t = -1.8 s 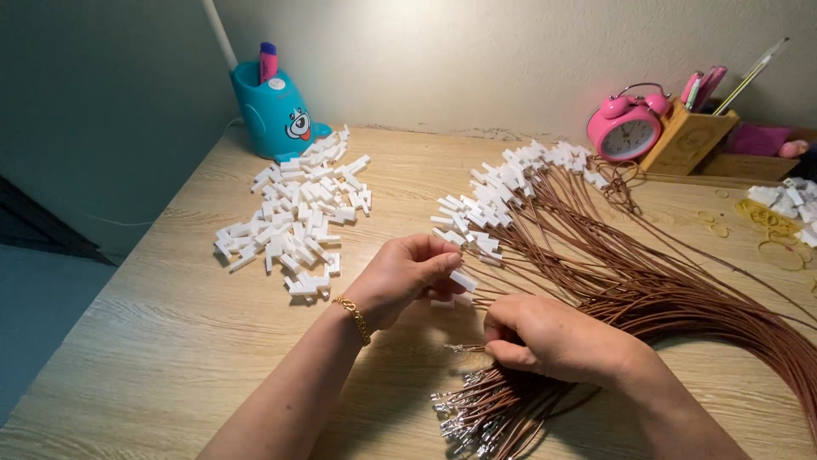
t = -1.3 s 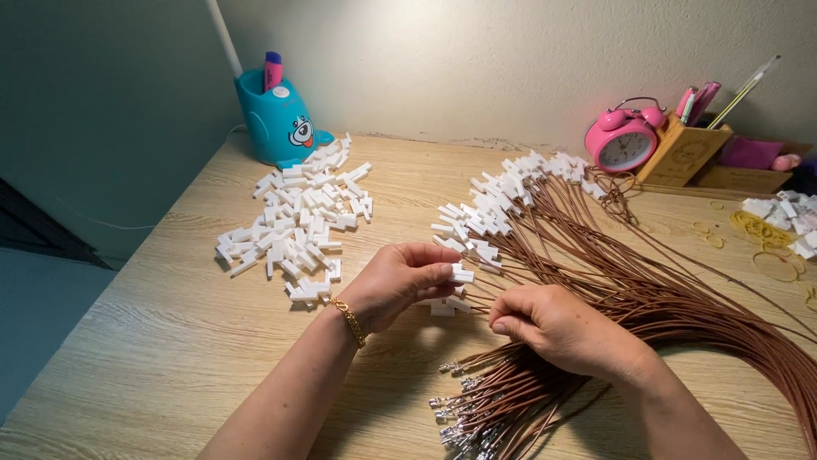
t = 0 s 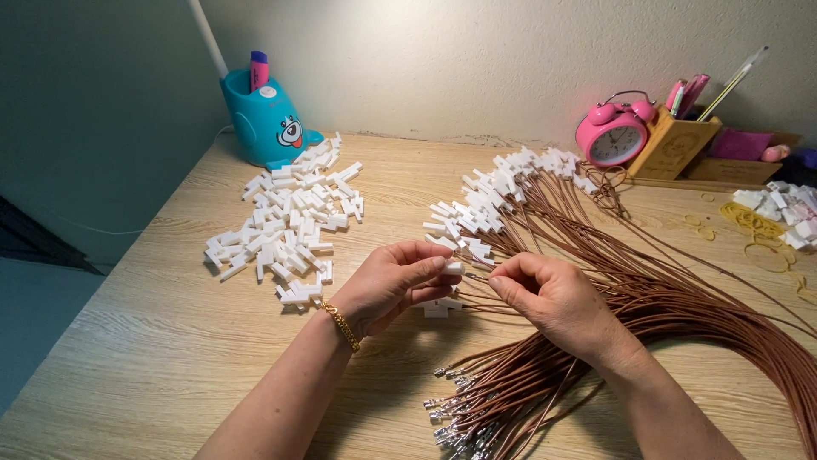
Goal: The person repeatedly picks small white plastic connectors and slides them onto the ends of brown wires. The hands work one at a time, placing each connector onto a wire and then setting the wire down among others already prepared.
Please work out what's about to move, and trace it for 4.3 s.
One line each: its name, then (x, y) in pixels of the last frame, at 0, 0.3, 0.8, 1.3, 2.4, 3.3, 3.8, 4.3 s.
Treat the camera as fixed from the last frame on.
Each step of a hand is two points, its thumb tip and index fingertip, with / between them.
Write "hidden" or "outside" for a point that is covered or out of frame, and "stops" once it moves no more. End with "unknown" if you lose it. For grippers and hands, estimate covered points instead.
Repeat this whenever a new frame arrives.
white plastic connector: (452, 267) (454, 267) (456, 270) (459, 273) (464, 280) hidden hidden hidden
white plastic connector: hidden hidden hidden hidden hidden hidden (372, 236) (465, 282)
brown wire with metal terminal: hidden hidden hidden hidden hidden (476, 356) (472, 365) (490, 299)
left hand: (446, 262)/(453, 253) (446, 262)/(452, 256) (449, 267)/(453, 260) (453, 271)/(455, 260) (463, 284)/(464, 273) (288, 258)/(321, 256) (364, 240)/(367, 232) (455, 295)/(454, 283)
right hand: (495, 282)/(490, 283) (495, 281)/(492, 283) (490, 279)/(492, 278) (496, 276)/(498, 279) (485, 282)/(485, 285) (480, 358)/(482, 354) (473, 364)/(486, 358) (497, 303)/(493, 311)

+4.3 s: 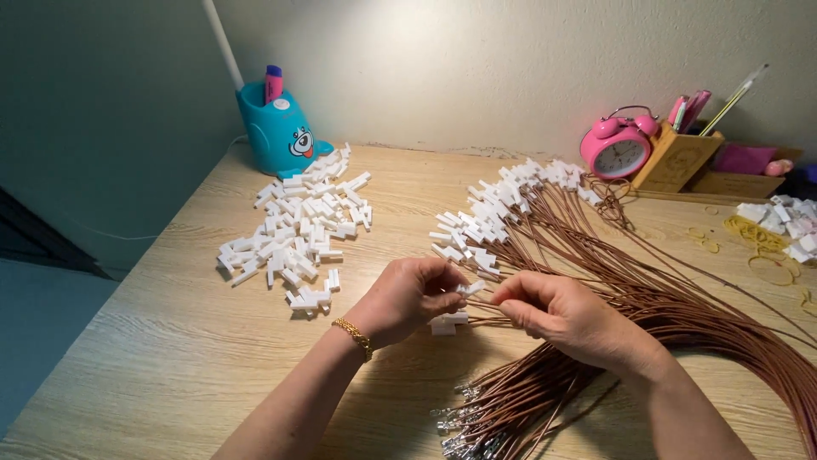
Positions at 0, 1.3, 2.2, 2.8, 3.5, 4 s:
white plastic connector: (471, 289) (457, 267) (456, 266) (460, 269) (472, 280) (435, 285)
brown wire with metal terminal: (495, 305) (494, 278) (498, 275) (497, 275) (491, 285) (475, 289)
left hand: (461, 300)/(461, 289) (450, 252)/(451, 258) (452, 250)/(462, 251) (460, 261)/(468, 252) (472, 278)/(478, 272) (352, 277)/(330, 265)
right hand: (502, 309)/(498, 317) (496, 284)/(496, 283) (499, 280)/(501, 280) (499, 283)/(497, 283) (491, 290)/(490, 294) (479, 303)/(482, 290)

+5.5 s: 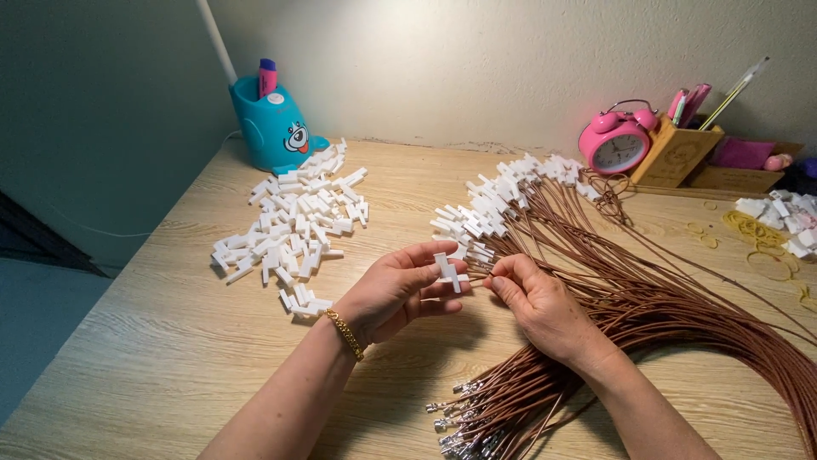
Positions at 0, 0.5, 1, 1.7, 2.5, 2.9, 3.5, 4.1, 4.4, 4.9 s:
white plastic connector: (448, 271) (448, 278) (454, 279) (456, 278) (469, 287) (473, 261) hidden hidden hidden hidden
white plastic connector: hidden hidden hidden hidden hidden hidden (324, 294) (475, 289) (458, 284) (464, 284)
brown wire with metal terminal: hidden hidden hidden hidden hidden hidden (479, 380) (487, 384) (486, 342) (494, 287)
left hand: (442, 266)/(457, 247) (444, 271)/(462, 258) (448, 275)/(465, 263) (450, 276)/(463, 265) (466, 286)/(472, 274) (403, 270)/(410, 236) (332, 310)/(328, 294) (480, 290)/(482, 282) (460, 280)/(463, 282) (467, 291)/(471, 271)
right hand: (492, 279)/(488, 278) (499, 264)/(493, 264) (494, 277)/(493, 275) (490, 284)/(490, 284) (479, 289)/(479, 290) (495, 276)/(491, 260) (468, 377)/(492, 370) (484, 384)/(497, 376) (493, 353)/(498, 353) (496, 288)/(493, 291)

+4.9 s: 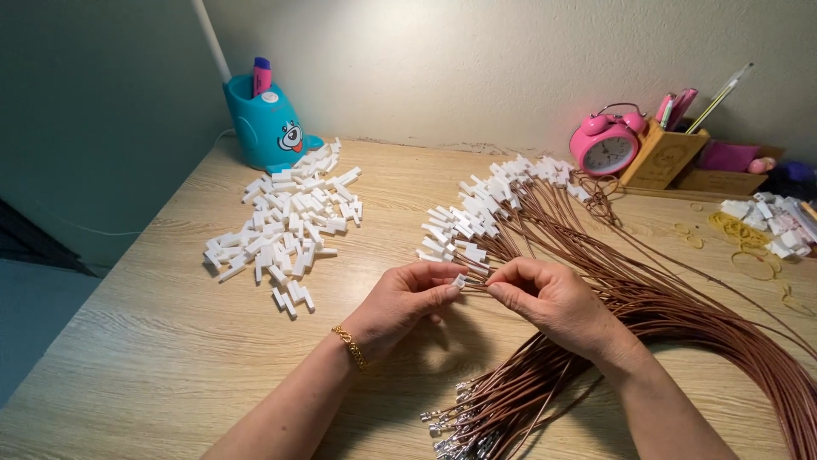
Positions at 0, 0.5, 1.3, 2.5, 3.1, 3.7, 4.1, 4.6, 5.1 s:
white plastic connector: (457, 282) (454, 282) (455, 284) (445, 291) (434, 302) stops
brown wire with metal terminal: (486, 285) (484, 287) (485, 285) (475, 289) (463, 304) stops
white plastic connector: hidden hidden hidden hidden hidden (381, 245) (442, 282) (442, 285) (443, 275)
brown wire with metal terminal: hidden hidden hidden hidden (471, 390) (479, 277) (475, 275) (474, 281) (475, 287)
left hand: (460, 288)/(464, 269) (464, 295)/(462, 272) (463, 299)/(461, 276) (419, 276)/(415, 245) (322, 265)/(303, 260) (383, 244)/(392, 229) (441, 283)/(453, 265) (441, 287)/(453, 271) (437, 269)/(436, 278)
right hand: (488, 286)/(485, 288) (490, 291)/(486, 290) (486, 288)/(486, 292) (477, 297)/(474, 287) (468, 391)/(480, 384) (484, 285)/(477, 289) (480, 278)/(473, 271) (481, 282)/(474, 278) (480, 293)/(479, 290)

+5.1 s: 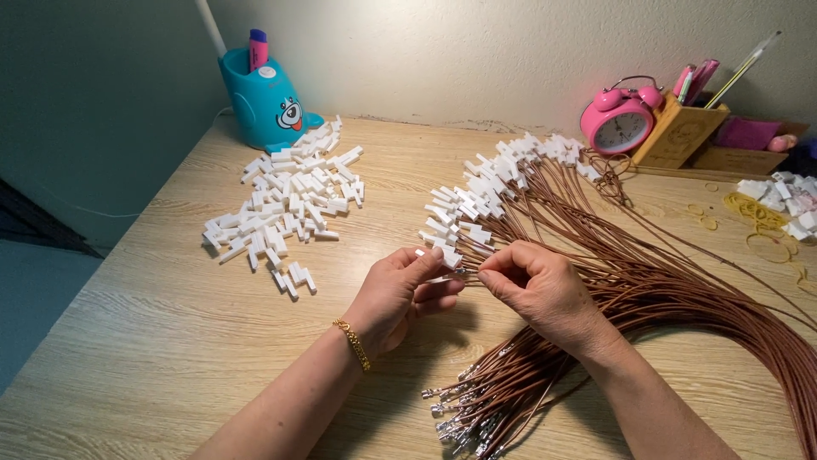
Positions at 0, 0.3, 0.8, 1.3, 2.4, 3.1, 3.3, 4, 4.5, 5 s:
white plastic connector: (446, 257) (449, 258) (449, 259) (455, 263) (473, 233) hidden hidden hidden hidden hidden
brown wire with metal terminal: (479, 268) (478, 268) (481, 265) (474, 270) (496, 240) hidden hidden hidden hidden hidden
white plastic connector: hidden hidden hidden hidden hidden hidden (370, 209) (434, 249) (440, 247) (447, 251)
brown wire with metal terminal: hidden hidden hidden hidden hidden (482, 359) (484, 365) (495, 257) (488, 257) (487, 257)
left hand: (439, 251)/(438, 259) (445, 250)/(442, 263) (445, 248)/(441, 262) (456, 255)/(446, 266) (370, 222)/(376, 212) (326, 212)/(325, 224) (374, 217)/(375, 215) (424, 241)/(429, 233) (431, 251)/(424, 235) (437, 246)/(432, 240)
right hand: (484, 275)/(483, 272) (482, 274)/(483, 271) (485, 269)/(487, 270) (475, 272)/(477, 273) (493, 258)/(493, 244) (473, 365)/(496, 353) (475, 372)/(499, 360) (507, 259)/(496, 260) (491, 267)/(491, 258) (491, 259)/(495, 263)

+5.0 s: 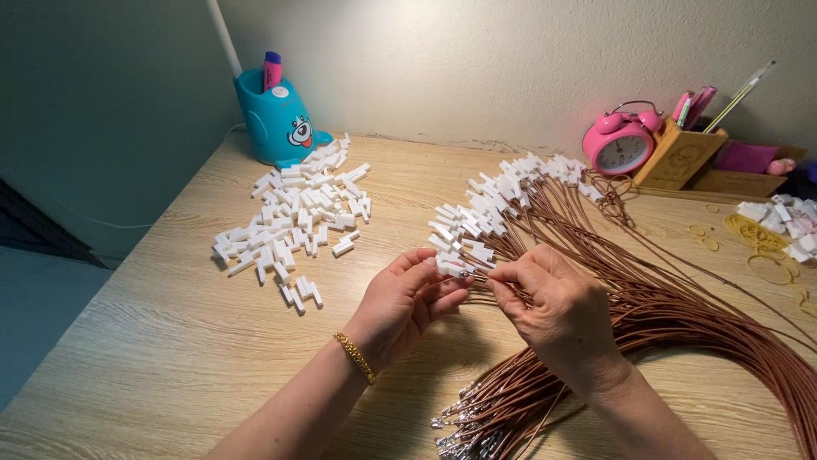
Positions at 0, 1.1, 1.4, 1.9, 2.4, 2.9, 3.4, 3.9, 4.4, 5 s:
white plastic connector: (451, 267) (468, 255) hidden hidden hidden hidden hidden hidden hidden hidden
white plastic connector: (345, 243) hidden hidden hidden (431, 254) (446, 261) (448, 260) (451, 259) (454, 263) (456, 266)
brown wire with metal terminal: hidden hidden hidden (484, 356) (491, 270) stops
left hand: (441, 262)/(436, 257) (400, 237)/(392, 209) (349, 244)/(347, 247) (349, 251)/(346, 248) (433, 261)/(432, 248) (435, 255)/(437, 258) (438, 255)/(438, 264) (439, 253)/(443, 265) (447, 258)/(442, 249) (448, 265)/(450, 255)
right hand: (493, 276)/(497, 281) (485, 280)/(484, 266) (480, 344)/(488, 346) (480, 353)/(495, 354) (498, 279)/(489, 276) (493, 282)/(489, 277) (497, 281)/(497, 283) (497, 278)/(498, 281) (491, 278)/(488, 273) (490, 280)/(491, 280)

